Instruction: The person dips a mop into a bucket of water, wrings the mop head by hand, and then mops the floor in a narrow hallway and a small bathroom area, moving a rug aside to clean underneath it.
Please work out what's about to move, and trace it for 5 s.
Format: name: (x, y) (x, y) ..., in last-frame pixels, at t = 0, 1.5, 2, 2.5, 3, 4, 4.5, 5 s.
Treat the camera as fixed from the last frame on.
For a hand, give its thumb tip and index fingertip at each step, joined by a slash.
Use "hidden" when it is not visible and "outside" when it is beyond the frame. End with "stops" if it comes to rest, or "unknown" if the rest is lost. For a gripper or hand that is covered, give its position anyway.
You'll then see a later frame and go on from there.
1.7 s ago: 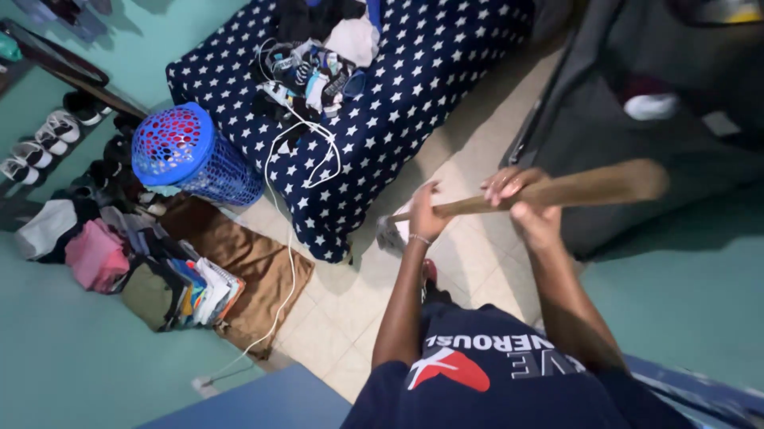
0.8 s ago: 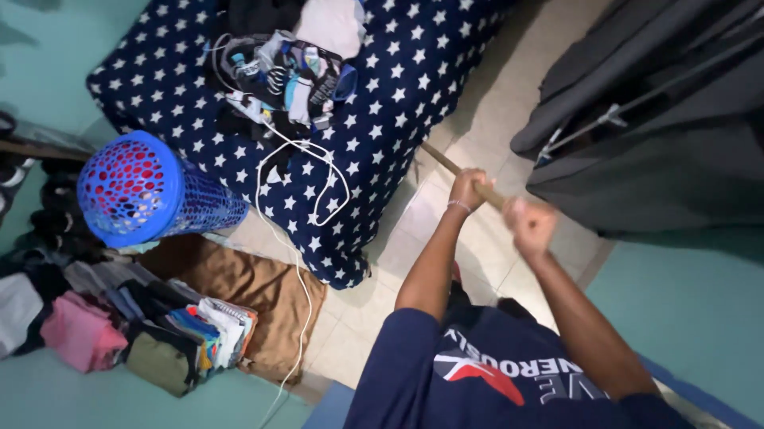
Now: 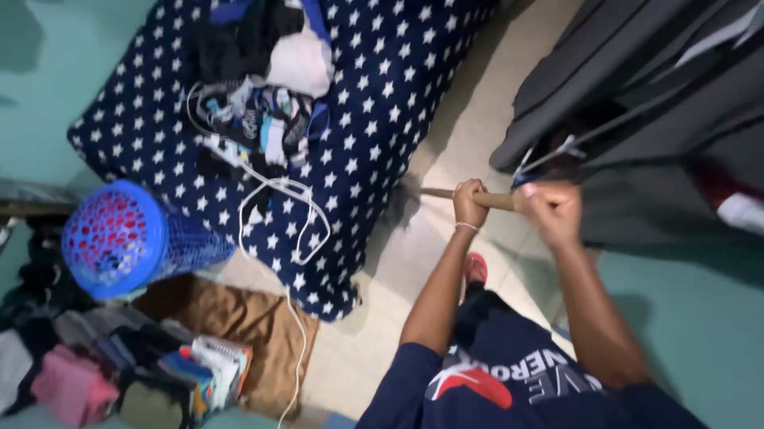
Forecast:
wooden-handled string mop: (460, 195) (503, 51) (497, 53) outside outside outside outside outside
left hand: (483, 190)/(480, 195) (514, 69)/(513, 68) (518, 72)/(513, 75) (542, 7)/(532, 7) outside outside outside outside
right hand: (528, 185)/(534, 213) outside outside outside outside outside outside outside

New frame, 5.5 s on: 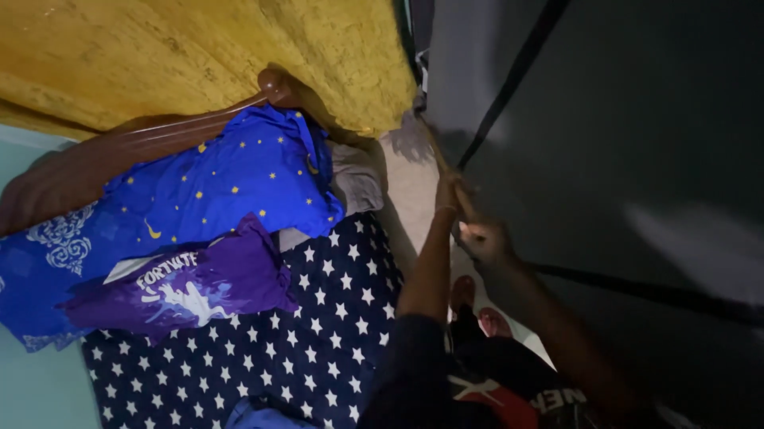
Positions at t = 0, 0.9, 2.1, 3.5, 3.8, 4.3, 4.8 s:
wooden-handled string mop: (449, 175) (481, 202) (507, 368) (401, 412) (391, 389) (392, 350) (369, 400)
white and navy striped sock: hidden hidden (482, 302) (482, 302) (482, 302) (471, 306) (385, 411)
left hand: (458, 174)/(463, 176) (513, 199)/(494, 188) (520, 341)/(514, 333) (384, 418)/(398, 409) outside/(369, 418) (346, 428)/(334, 421) (350, 398)/(364, 393)
right hand: (463, 233)/(467, 240) (521, 221)/(530, 240) outside (504, 360)/(511, 359) (482, 322)/(487, 309) (466, 314)/(466, 309) outside/(399, 420)

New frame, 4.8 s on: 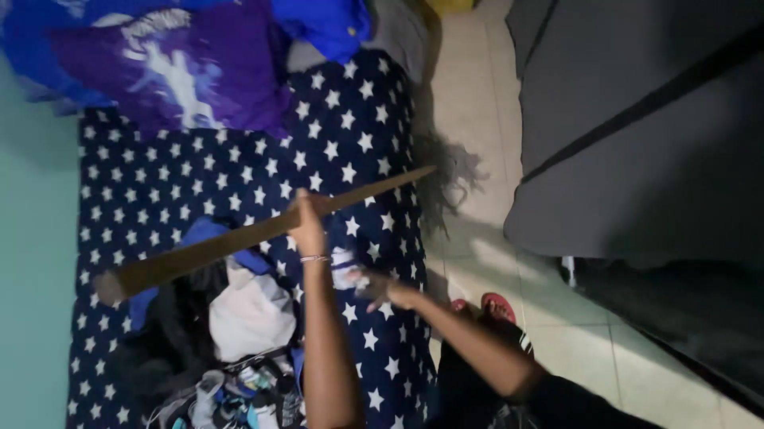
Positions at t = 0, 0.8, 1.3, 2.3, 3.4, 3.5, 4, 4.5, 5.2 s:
wooden-handled string mop: (322, 207) (474, 236) (563, 253) outside outside outside outside outside outside
white and navy striped sock: (345, 268) (302, 285) stops
left hand: (300, 192)/(320, 200) (484, 226)/(489, 226) (583, 271)/(551, 272) outside outside outside outside outside outside
right hand: (369, 292)/(355, 276) (456, 364)/(478, 370) (573, 401)/(576, 412) outside outside outside outside unknown

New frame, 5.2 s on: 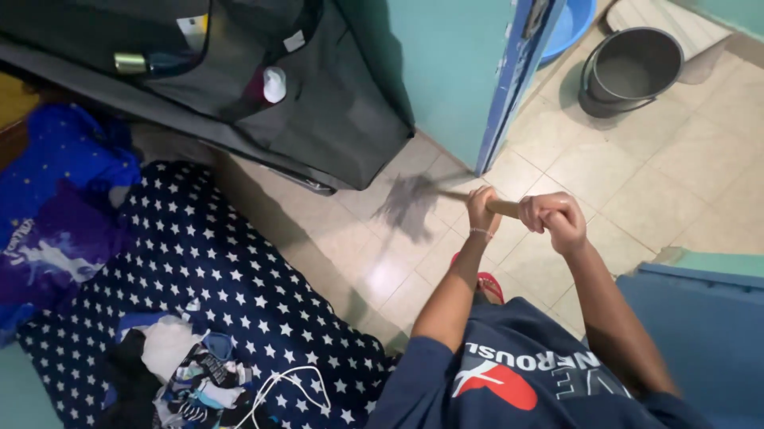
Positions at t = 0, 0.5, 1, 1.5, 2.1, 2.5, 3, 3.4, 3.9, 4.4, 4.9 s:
wooden-handled string mop: (470, 199) (447, 176) (471, 186) (480, 201) (453, 191) (482, 197) (492, 187) (480, 192) (503, 205) (488, 223) (424, 327)
left hand: (498, 199)/(494, 204) (472, 187)/(469, 190) (498, 209)/(493, 212) (512, 199)/(495, 208) (486, 200)/(471, 203) (514, 207)/(502, 217) (527, 191)/(512, 200) (508, 203)/(500, 208) (546, 209)/(526, 221) (522, 207)/(515, 217) (449, 304)/(448, 309)
right hand: (544, 219)/(544, 230) (485, 213)/(485, 227) (515, 248)/(514, 258) (539, 230)/(535, 243) (497, 241)/(498, 248) (536, 255)/(537, 266) (563, 213)/(556, 229) (535, 239)/(533, 251) (586, 234)/(581, 245) (579, 197)/(571, 211) (490, 295)/(487, 306)

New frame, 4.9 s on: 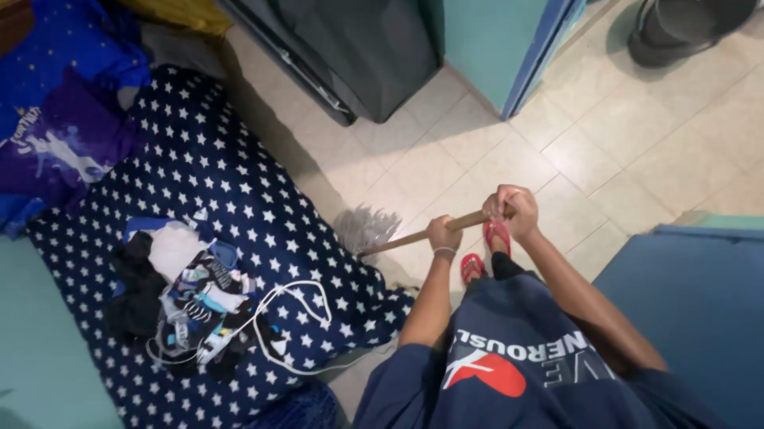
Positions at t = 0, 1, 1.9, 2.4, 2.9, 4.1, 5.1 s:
wooden-handled string mop: (432, 232) (517, 221) (621, 203) (605, 237) (537, 259) (438, 252) (516, 237)
left hand: (458, 219)/(456, 225) (563, 219)/(555, 223) (656, 205)/(635, 209) (639, 228)/(636, 232) (558, 238)/(559, 233) (467, 238)/(464, 242) (510, 193)/(511, 196)
right hand: (511, 193)/(506, 206) (670, 214)/(647, 235) (736, 272)/(725, 282) outside (668, 223)/(661, 237) (519, 243)/(521, 250) (525, 139)/(534, 146)

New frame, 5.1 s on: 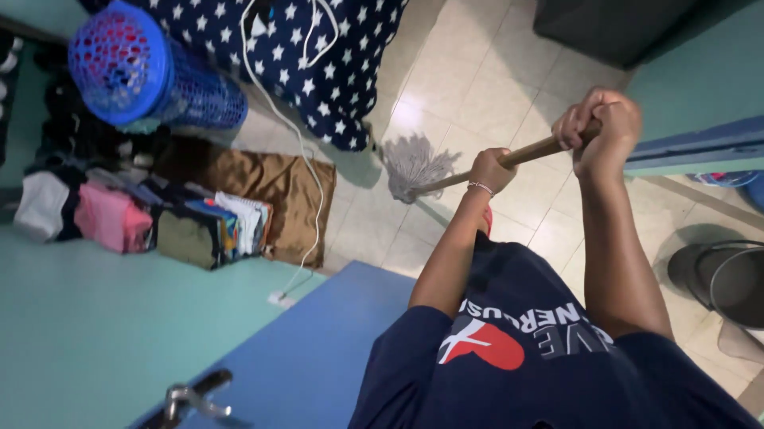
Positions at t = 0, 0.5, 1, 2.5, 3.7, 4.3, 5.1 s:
wooden-handled string mop: (477, 173) (411, 252) (506, 183) (647, 232) outside outside outside
left hand: (516, 160)/(512, 163) (433, 226)/(430, 236) (539, 173)/(530, 178) (660, 208)/(651, 212) outside outside outside
right hand: (600, 114)/(593, 125) (477, 226)/(478, 235) (621, 224)/(617, 234) outside outside outside outside

